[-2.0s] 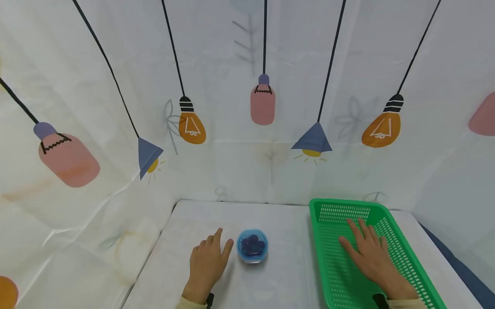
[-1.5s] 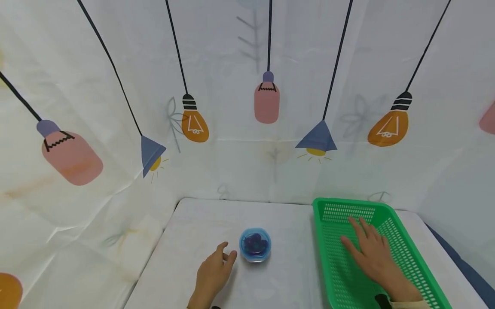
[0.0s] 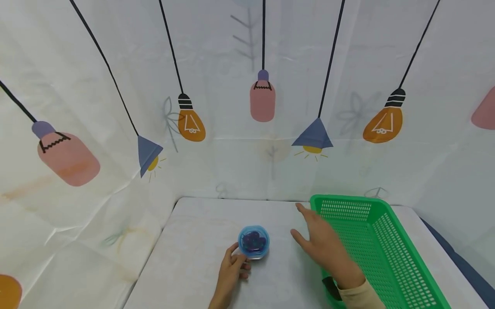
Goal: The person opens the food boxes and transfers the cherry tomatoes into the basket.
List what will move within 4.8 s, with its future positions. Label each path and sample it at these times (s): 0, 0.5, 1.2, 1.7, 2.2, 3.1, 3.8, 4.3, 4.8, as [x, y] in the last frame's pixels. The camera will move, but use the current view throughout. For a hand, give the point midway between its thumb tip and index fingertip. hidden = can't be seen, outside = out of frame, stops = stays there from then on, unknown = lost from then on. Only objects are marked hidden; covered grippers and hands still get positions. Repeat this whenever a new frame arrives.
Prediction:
blue translucent lid: [254, 240] [254, 240] [254, 240] [253, 240] [253, 240] [253, 234] [257, 223] [254, 209] [254, 198]
right hand: [295, 221] [262, 249] [257, 261] [258, 260] [258, 260] [257, 248] [263, 230] [264, 212] [268, 203]

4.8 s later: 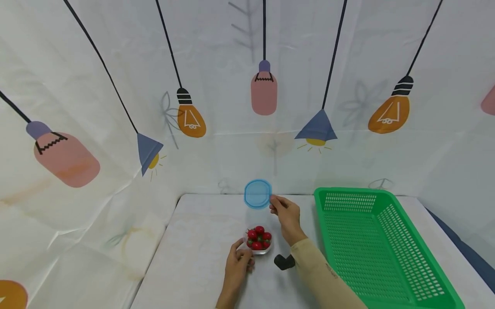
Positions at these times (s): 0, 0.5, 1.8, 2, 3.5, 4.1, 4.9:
blue translucent lid: [258, 194] [264, 204] [262, 215] stops
red cherry tomato: [252, 234] [252, 234] [252, 234] [252, 234] [251, 233] [252, 231] [259, 205]
right hand: [272, 199] [276, 210] [271, 215] [259, 219] [250, 237] [251, 235] [258, 208]

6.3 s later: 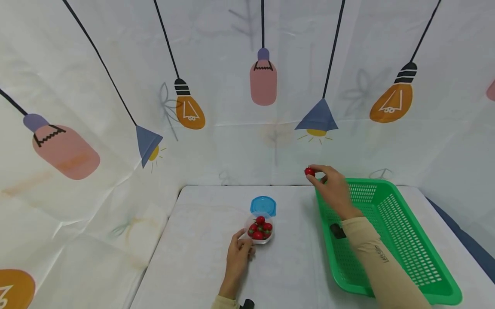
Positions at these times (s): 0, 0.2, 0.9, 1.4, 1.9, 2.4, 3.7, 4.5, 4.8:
red cherry tomato: [309, 173] [316, 174] [328, 196] [328, 202] stops
right hand: [312, 174] [319, 176] [330, 199] [329, 205] [329, 207] [335, 186] [283, 196] [260, 227] [257, 235]

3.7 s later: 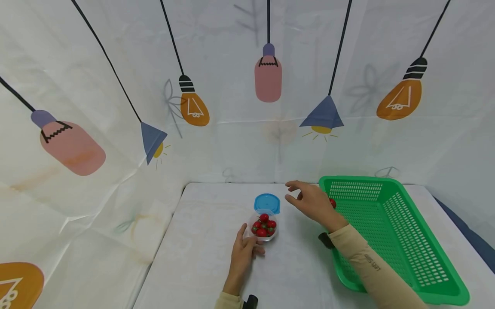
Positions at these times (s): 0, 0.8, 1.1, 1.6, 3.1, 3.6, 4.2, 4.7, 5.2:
red cherry tomato: [261, 233] [261, 233] [261, 233] [260, 232] [259, 231] [259, 231] [259, 227] [258, 221] [262, 213]
right hand: [287, 194] [264, 225] [261, 233] [261, 237] [260, 238] [258, 237] [257, 234] [258, 225] [261, 218]

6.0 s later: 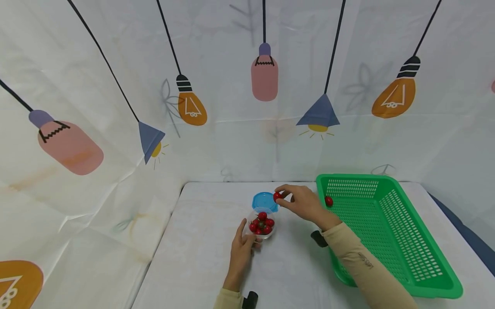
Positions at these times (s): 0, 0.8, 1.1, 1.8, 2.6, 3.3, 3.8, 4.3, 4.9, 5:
red cherry tomato: [277, 197] [306, 184] [318, 183] [335, 189] [338, 197] stops
right hand: [277, 200] [308, 186] [321, 184] [337, 193] [340, 200] [340, 203] [341, 203] [339, 192] [314, 182] [308, 182]

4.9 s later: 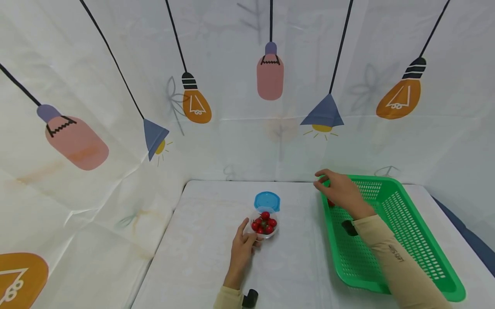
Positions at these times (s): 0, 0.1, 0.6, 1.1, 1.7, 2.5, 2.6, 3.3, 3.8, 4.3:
right hand: [317, 182] [312, 182] [284, 191] [268, 215] [265, 219] stops

